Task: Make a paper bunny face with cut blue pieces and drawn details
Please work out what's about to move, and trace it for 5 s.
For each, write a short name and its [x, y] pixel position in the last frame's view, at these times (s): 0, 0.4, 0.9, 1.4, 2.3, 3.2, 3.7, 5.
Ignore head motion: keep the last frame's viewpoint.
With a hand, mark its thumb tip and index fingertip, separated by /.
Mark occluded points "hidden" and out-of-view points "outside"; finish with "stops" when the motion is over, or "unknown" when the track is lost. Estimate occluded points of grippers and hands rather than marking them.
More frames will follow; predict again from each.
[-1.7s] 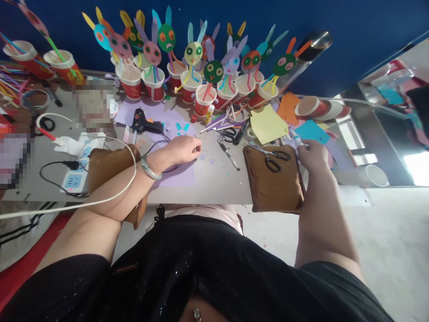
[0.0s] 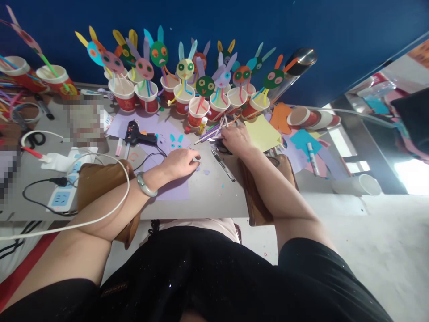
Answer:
bunch of short purple and striped straws: [214, 132] [208, 144] [203, 152] [198, 147] [197, 151] [195, 155] [190, 151] [183, 156]
long purple straws: hidden hidden [214, 131] [214, 131] hidden [235, 119] [210, 135] [204, 139]
left hand: [197, 163]/[198, 162] [206, 139]/[205, 151] [211, 143]/[204, 148] [203, 136]/[198, 145] [201, 140]/[198, 145] [198, 144]/[199, 145] [202, 142]/[197, 142] [191, 132]/[193, 140]
right hand: [225, 137]/[220, 137] [204, 145]/[206, 148] [197, 153]/[198, 157] [196, 164]/[198, 165] [208, 141]/[206, 141] [250, 115]/[250, 119] [215, 148]/[218, 148] [210, 151]/[207, 149]

